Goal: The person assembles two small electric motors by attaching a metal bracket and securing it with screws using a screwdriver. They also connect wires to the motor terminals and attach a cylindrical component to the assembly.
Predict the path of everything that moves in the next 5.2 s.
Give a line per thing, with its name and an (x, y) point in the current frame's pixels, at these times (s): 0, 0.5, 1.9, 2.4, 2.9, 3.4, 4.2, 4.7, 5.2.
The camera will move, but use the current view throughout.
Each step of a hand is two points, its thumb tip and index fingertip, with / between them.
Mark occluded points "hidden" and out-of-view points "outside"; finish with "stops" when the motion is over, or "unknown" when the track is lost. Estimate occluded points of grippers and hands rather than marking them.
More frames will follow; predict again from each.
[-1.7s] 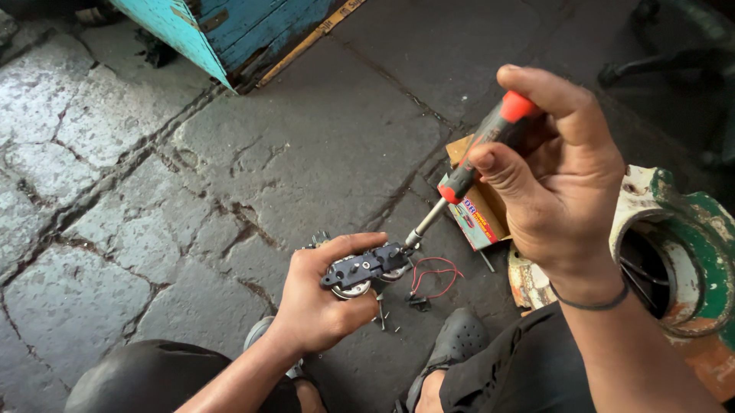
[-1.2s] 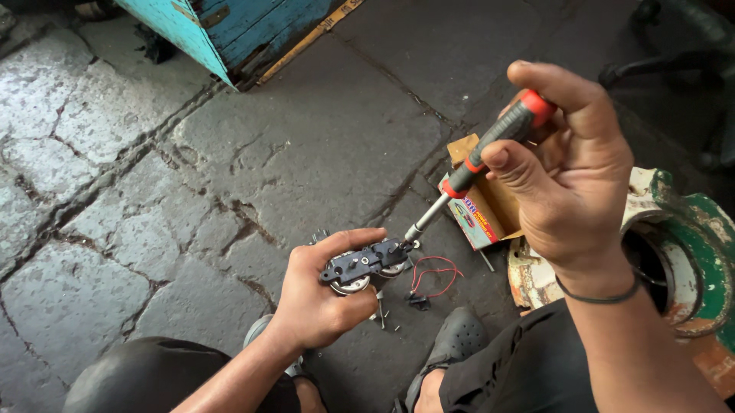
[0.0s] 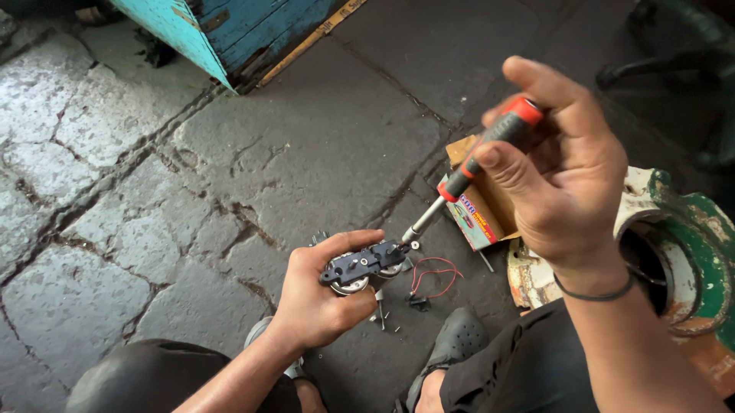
red and black screwdriver: (465, 174) (471, 181) (472, 177) (476, 178) (476, 183) (470, 188) (479, 197) (471, 193) (475, 188)
twin silver motors on black bracket: (364, 267) (363, 270) (350, 264) (353, 267) (363, 270) (365, 269) (374, 274) (372, 273) (370, 270)
left hand: (365, 293)/(377, 238) (365, 293)/(378, 240) (352, 286)/(365, 237) (362, 288)/(370, 245) (379, 281)/(381, 250) (381, 283)/(384, 247) (390, 291)/(395, 252) (384, 289)/(392, 253) (382, 283)/(386, 246)
right hand: (486, 147)/(505, 80) (477, 152)/(499, 85) (488, 161)/(502, 102) (501, 151)/(501, 96) (505, 161)/(505, 111) (485, 167)/(509, 122) (483, 173)/(485, 116) (484, 168)/(497, 112) (491, 163)/(508, 115)

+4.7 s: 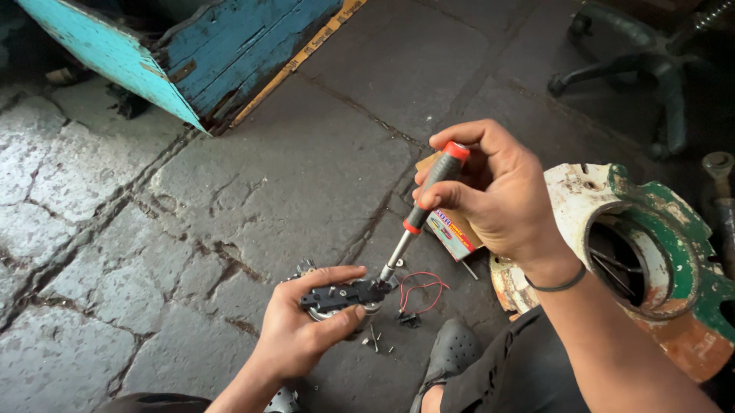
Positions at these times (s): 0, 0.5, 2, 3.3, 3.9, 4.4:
red and black screwdriver: (420, 215) (423, 210) (466, 238) (471, 256) (469, 255) (456, 239)
twin silver motors on black bracket: (345, 299) (343, 297) (402, 342) (390, 350) (388, 350) (387, 343)
left hand: (357, 314)/(363, 278) (356, 309)/(358, 272) (414, 349)/(419, 318) (407, 350)/(409, 326) (406, 351)/(409, 328) (400, 345)/(404, 324)
right hand: (427, 191)/(434, 140) (434, 186)/(443, 143) (477, 118)/(517, 175) (522, 147)/(485, 197) (516, 150)/(486, 195) (502, 144)/(476, 181)

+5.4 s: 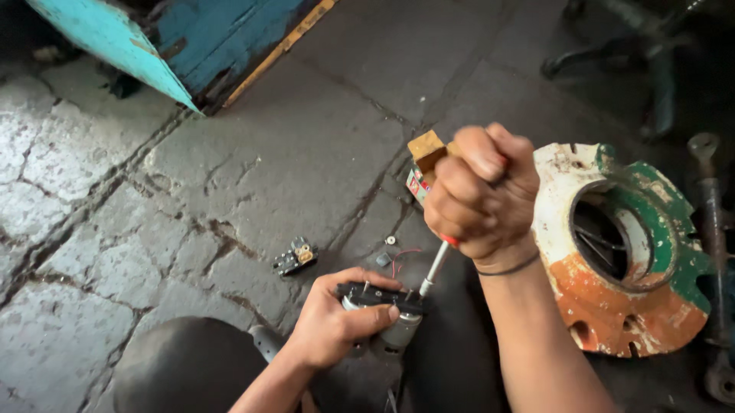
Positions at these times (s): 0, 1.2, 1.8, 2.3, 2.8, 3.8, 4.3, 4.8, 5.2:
red and black screwdriver: (457, 227) (453, 227) (504, 251) outside (299, 383) hidden hidden (284, 324) (362, 320)
twin silver motors on black bracket: (381, 312) (377, 309) (376, 313) (376, 315) (371, 313) (189, 233) (173, 227) (193, 232) (263, 253)
left hand: (394, 312)/(395, 292) (387, 313)/(392, 294) (389, 311)/(390, 290) (385, 312)/(387, 291) (385, 307)/(385, 287) (177, 224)/(181, 191) (165, 226)/(173, 195) (205, 245)/(190, 196) (266, 266)/(268, 218)
right hand: (493, 118)/(485, 168) (496, 136)/(489, 166) (512, 146)/(509, 229) (508, 146)/(482, 222) (448, 394)/(441, 389) (267, 346)/(278, 313) (210, 293)/(218, 275) (278, 331)/(285, 317) (370, 311)/(368, 288)

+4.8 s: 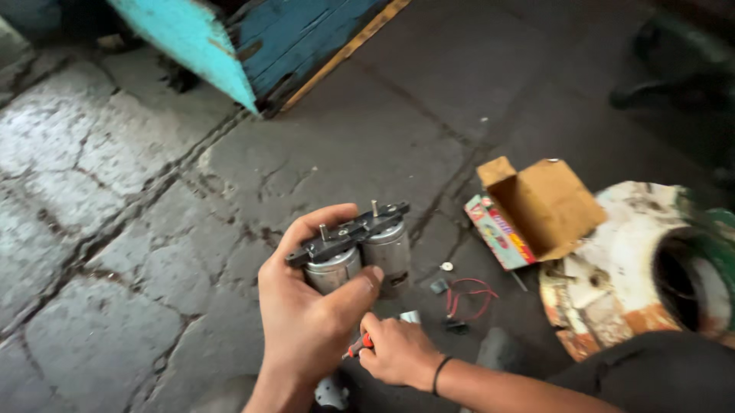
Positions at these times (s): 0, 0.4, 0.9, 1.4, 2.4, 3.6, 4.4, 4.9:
red and black screwdriver: (365, 342) (558, 369) outside outside (615, 338) (693, 294) (652, 285) (680, 299)
twin silver motors on black bracket: (358, 255) (431, 283) (517, 321) (541, 331) (518, 310) (509, 310) stops
left hand: (373, 270)/(353, 217) (435, 297)/(436, 246) (512, 341)/(525, 295) (543, 342)/(544, 296) (524, 307)/(508, 268) (553, 342)/(515, 271) (542, 336)/(499, 270) (546, 343)/(507, 275)
right hand: (363, 351)/(368, 336) (580, 362)/(552, 331) outside outside (571, 345)/(580, 318) outside outside/(721, 260) outside

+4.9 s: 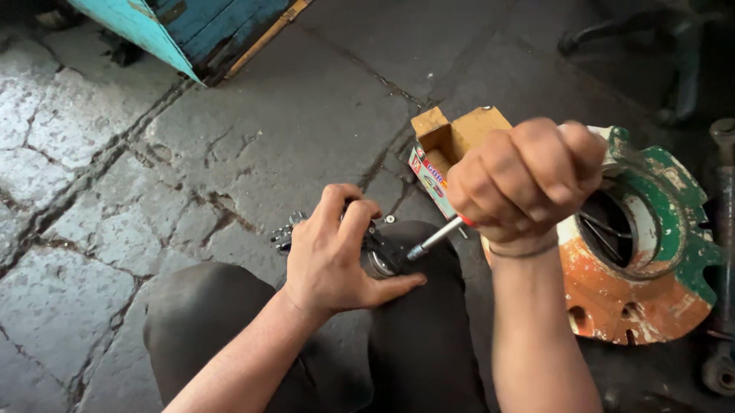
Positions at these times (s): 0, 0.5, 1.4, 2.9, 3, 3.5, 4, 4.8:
red and black screwdriver: (482, 211) (483, 199) (571, 176) (459, 178) (455, 175) (447, 157) (440, 157) (452, 159)
left hand: (415, 276)/(372, 211) (416, 269)/(372, 206) (428, 278)/(370, 181) (429, 285)/(382, 193) (431, 284)/(382, 192) (425, 277)/(375, 190) stops
right hand: (586, 121)/(571, 198) (588, 108)/(542, 160) (719, 81)/(660, 173) (565, 71)/(540, 149) (562, 67)/(553, 139) (549, 51)/(493, 102) (522, 41)/(492, 100) (534, 53)/(511, 110)

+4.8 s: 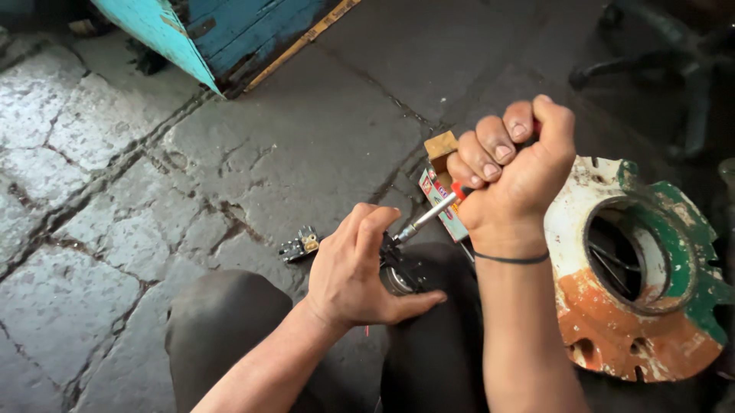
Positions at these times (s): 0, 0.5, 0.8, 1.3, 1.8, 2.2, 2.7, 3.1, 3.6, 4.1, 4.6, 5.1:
red and black screwdriver: (469, 181) (457, 192) (457, 192) (459, 194) (458, 193) (459, 199) (503, 269) (375, 263) (397, 284) (395, 280) (395, 281) (391, 273)
twin silver motors on black bracket: (390, 264) (391, 269) (389, 267) (392, 269) (389, 270) (388, 272) (367, 266) (310, 239) (330, 233) (329, 231) (330, 251) (325, 247)
left hand: (439, 293)/(397, 210) (437, 300)/(396, 215) (436, 293)/(391, 214) (436, 300)/(394, 219) (433, 298)/(392, 214) (435, 301)/(394, 215) (406, 290)/(350, 200) (341, 226)/(259, 166) (327, 236)/(333, 231) (325, 234)/(333, 231) (318, 220)/(320, 230) (310, 215)/(313, 227)
right hand: (551, 88)/(528, 139) (536, 99)/(528, 168) (537, 84)/(520, 150) (540, 93)/(516, 164) (536, 102)/(516, 164) (552, 120)/(532, 173) (529, 201)/(535, 227) (318, 291)/(346, 230) (363, 243)/(367, 220) (364, 239)/(366, 218) (358, 242)/(357, 219) (350, 242)/(349, 217)

